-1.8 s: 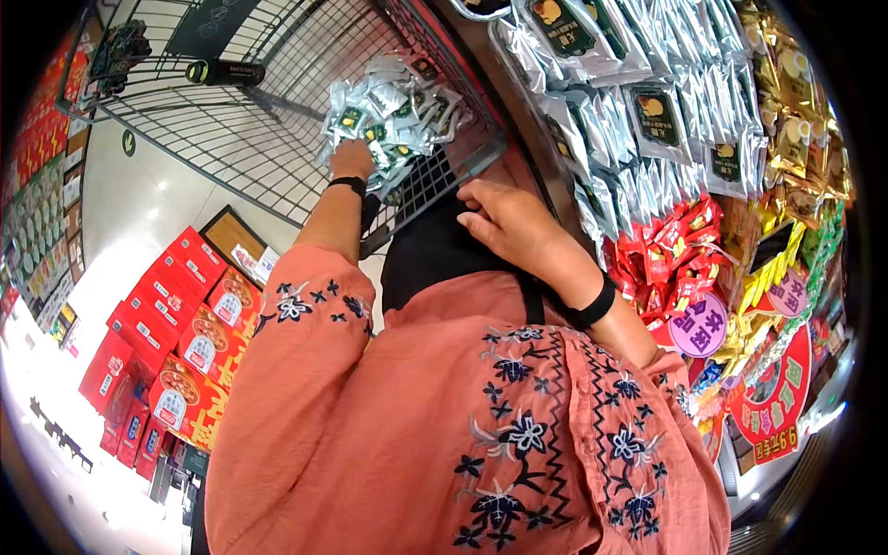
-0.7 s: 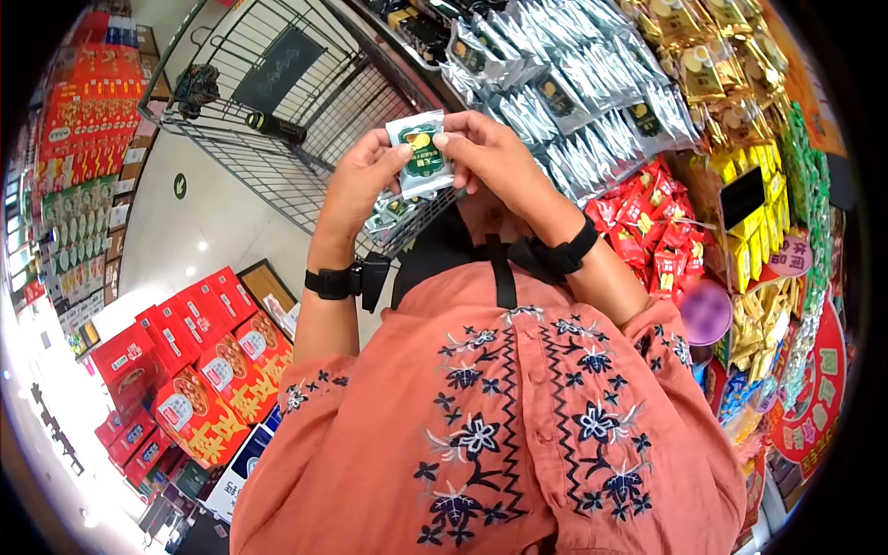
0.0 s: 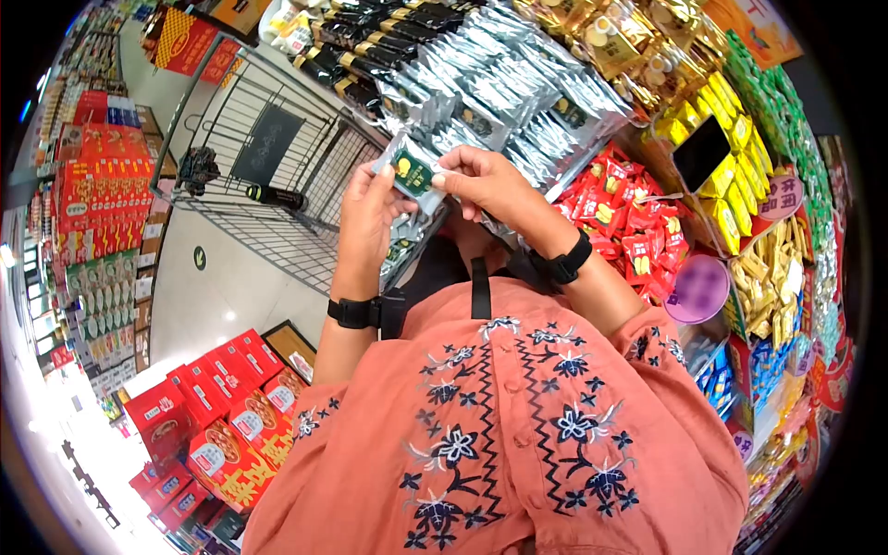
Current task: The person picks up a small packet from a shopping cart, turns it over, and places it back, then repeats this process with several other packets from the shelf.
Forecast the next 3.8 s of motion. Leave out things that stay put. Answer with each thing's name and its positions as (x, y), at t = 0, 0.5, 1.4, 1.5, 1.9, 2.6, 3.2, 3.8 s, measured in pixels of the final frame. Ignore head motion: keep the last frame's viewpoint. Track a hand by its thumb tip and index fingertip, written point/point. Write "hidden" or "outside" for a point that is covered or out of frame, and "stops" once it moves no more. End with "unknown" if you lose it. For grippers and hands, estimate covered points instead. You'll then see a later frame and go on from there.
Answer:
silver snack packet with green label: (412, 172) (453, 169) (464, 134) (464, 133) (472, 133) (471, 135) (467, 133) (466, 125)
left hand: (385, 166)/(396, 164) (436, 156)/(437, 146) (471, 146)/(451, 117) (473, 149)/(451, 112) (478, 150)/(462, 108) (476, 155)/(465, 115) (477, 154)/(459, 113) (460, 158)/(447, 123)
right hand: (436, 176)/(438, 174) (500, 144)/(505, 136) (488, 131)/(493, 123) (488, 132)/(494, 122) (491, 136)/(498, 119) (488, 144)/(488, 133) (487, 146)/(484, 132) (496, 161)/(491, 148)

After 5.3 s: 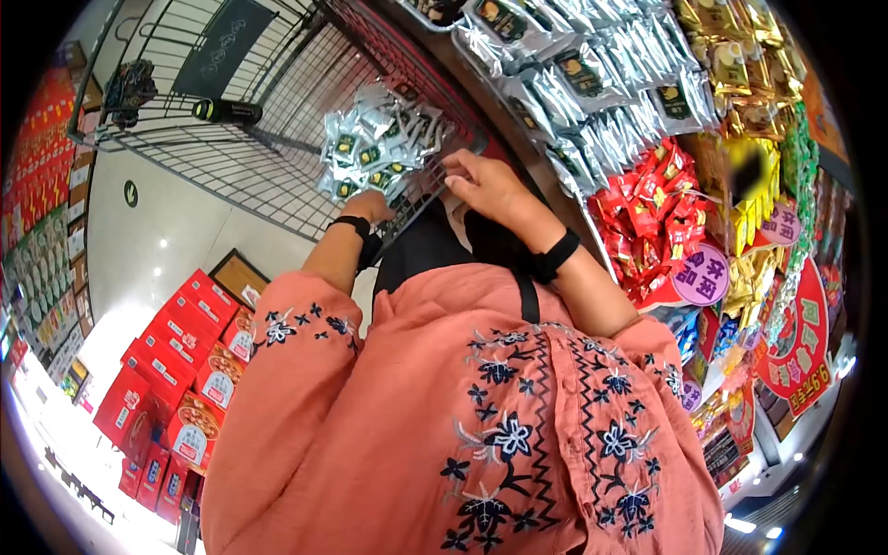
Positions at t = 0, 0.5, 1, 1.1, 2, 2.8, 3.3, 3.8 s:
silver snack packet with green label: hidden hidden (414, 122) (432, 117) (553, 116) (566, 148) (601, 113) (588, 84)
left hand: (391, 217)/(377, 211) (367, 190)/(359, 186) (379, 112)/(390, 99) (397, 104)/(406, 91) (552, 126)/(548, 100) (554, 156)/(553, 134) (582, 69)/(587, 40) (571, 43)/(586, 21)
right hand: (450, 181)/(449, 164) (456, 185)/(456, 169) (487, 156)/(477, 128) (504, 155)/(495, 119) (593, 142)/(583, 131) (619, 165)/(609, 157) (628, 141)/(630, 129) (610, 114)/(617, 104)

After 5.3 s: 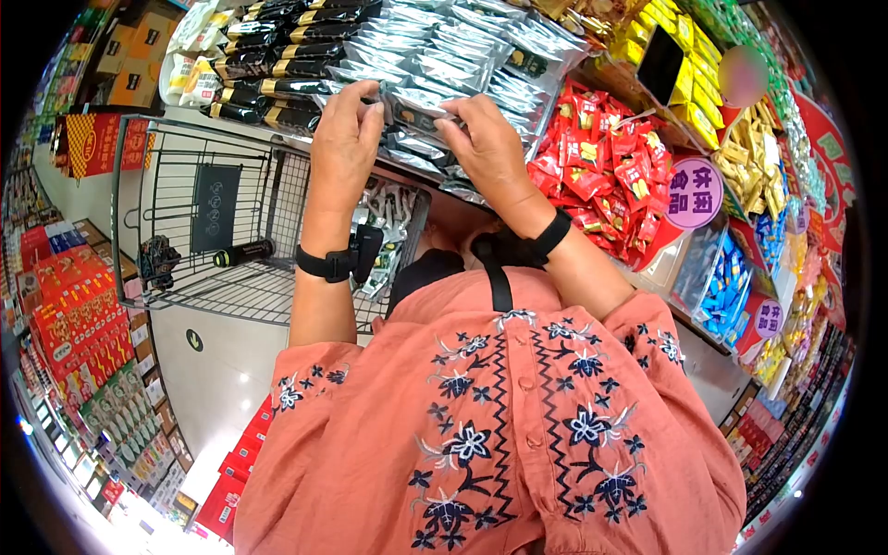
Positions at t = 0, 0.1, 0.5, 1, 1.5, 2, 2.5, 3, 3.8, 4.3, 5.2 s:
silver snack packet with green label: hidden hidden hidden hidden hidden hidden hidden hidden (347, 201) (405, 190) (429, 187)
left hand: (378, 107)/(374, 84) (379, 108)/(373, 84) (389, 126)/(382, 89) (417, 141)/(413, 101) (295, 207)/(287, 200) (367, 268)/(363, 265) (389, 287)/(383, 284) (385, 282)/(381, 278) (356, 221)/(343, 197) (350, 200)/(345, 182) (411, 200)/(404, 182)
right hand: (444, 124)/(447, 108) (444, 126)/(448, 107) (451, 130)/(458, 105) (456, 121)/(460, 104) (424, 165)/(421, 158) (389, 236)/(390, 230) (398, 239)/(400, 235) (406, 235)/(407, 230) (390, 182)/(382, 203) (434, 183)/(415, 169) (447, 175)/(444, 173)

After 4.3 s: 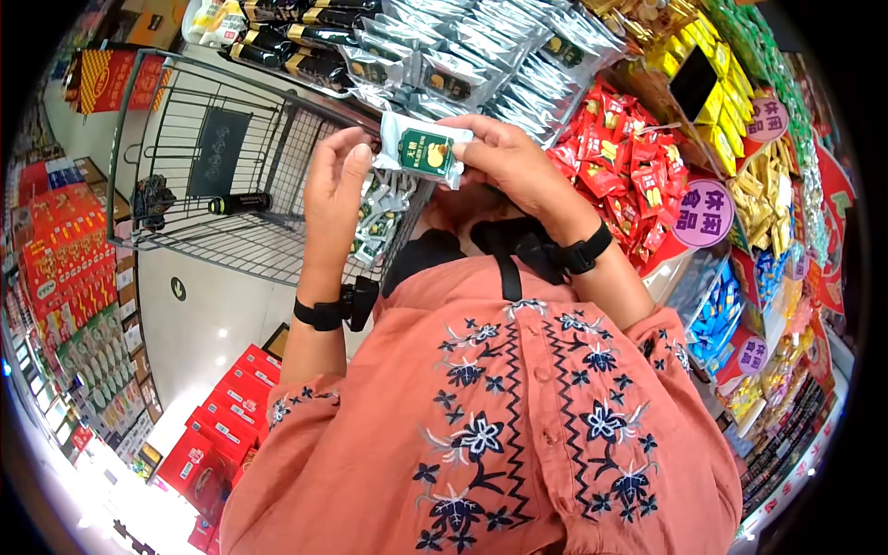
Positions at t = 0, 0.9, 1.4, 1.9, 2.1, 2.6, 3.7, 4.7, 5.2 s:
silver snack packet with green label: (423, 150) (448, 151) (451, 122) (447, 100) (446, 98) (445, 91) (451, 95) (442, 91) (442, 91)
left hand: (364, 150)/(360, 134) (427, 161)/(422, 143) (423, 122)/(421, 112) (415, 109)/(401, 89) (414, 114)/(403, 93) (435, 118)/(424, 90) (449, 122)/(433, 67) (425, 125)/(409, 84) (394, 160)/(391, 139)
right hand: (455, 147)/(437, 131) (469, 142)/(466, 140) (479, 130)/(482, 118) (477, 109)/(480, 103) (475, 105)/(479, 100) (472, 99)/(479, 95) (483, 101)/(486, 91) (493, 108)/(491, 104) (476, 120)/(471, 116)

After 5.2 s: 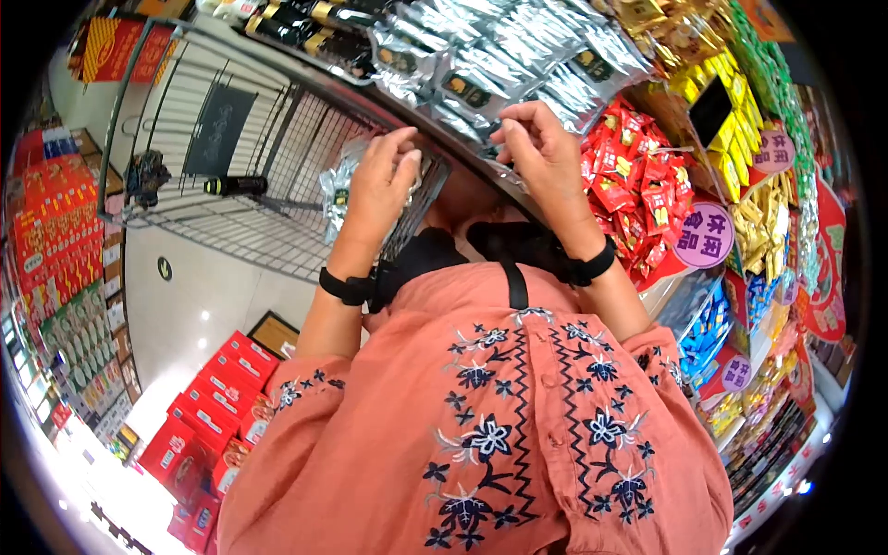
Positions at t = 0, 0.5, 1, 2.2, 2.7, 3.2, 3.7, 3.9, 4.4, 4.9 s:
silver snack packet with green label: hidden hidden hidden (353, 189) (419, 155) (468, 120) (478, 117) (479, 112) (479, 153) (498, 113)
left hand: (416, 155)/(414, 133) (345, 196)/(342, 195) (369, 182)/(354, 174) (342, 186)/(347, 186) (379, 137)/(393, 140) (426, 110)/(432, 121) (429, 124)/(439, 128) (455, 129)/(460, 129) (468, 170)/(472, 135) (457, 160)/(441, 110)
right hand: (507, 125)/(503, 119) (407, 195)/(408, 191) (406, 213)/(406, 208) (400, 204)/(396, 174) (440, 173)/(439, 165) (496, 135)/(490, 130) (508, 131)/(499, 129) (509, 133)/(498, 126) (501, 154)/(495, 138) (531, 124)/(531, 123)

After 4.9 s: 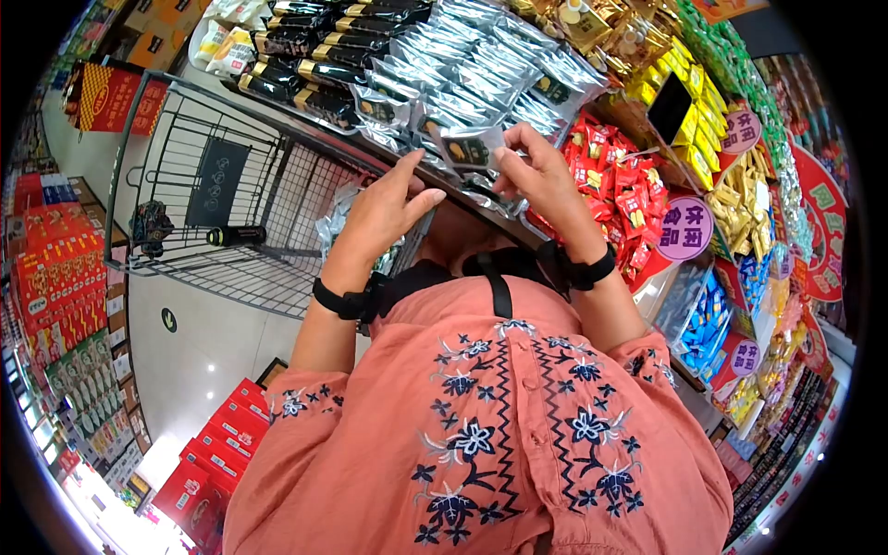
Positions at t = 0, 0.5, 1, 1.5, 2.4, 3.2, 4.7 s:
silver snack packet with green label: (468, 148) (446, 150) stops
left hand: (437, 194)/(419, 152) (424, 162)/(424, 156) (422, 161)/(415, 148) (426, 165)/(416, 146) (432, 169)/(417, 130) (424, 178)/(407, 137) (375, 224)/(363, 224)
right hand: (497, 154)/(498, 152) (476, 158)/(477, 158) (466, 159)/(469, 159) (465, 159)/(470, 155) (469, 156)/(482, 157) (475, 159)/(489, 160) (409, 258)/(412, 249)

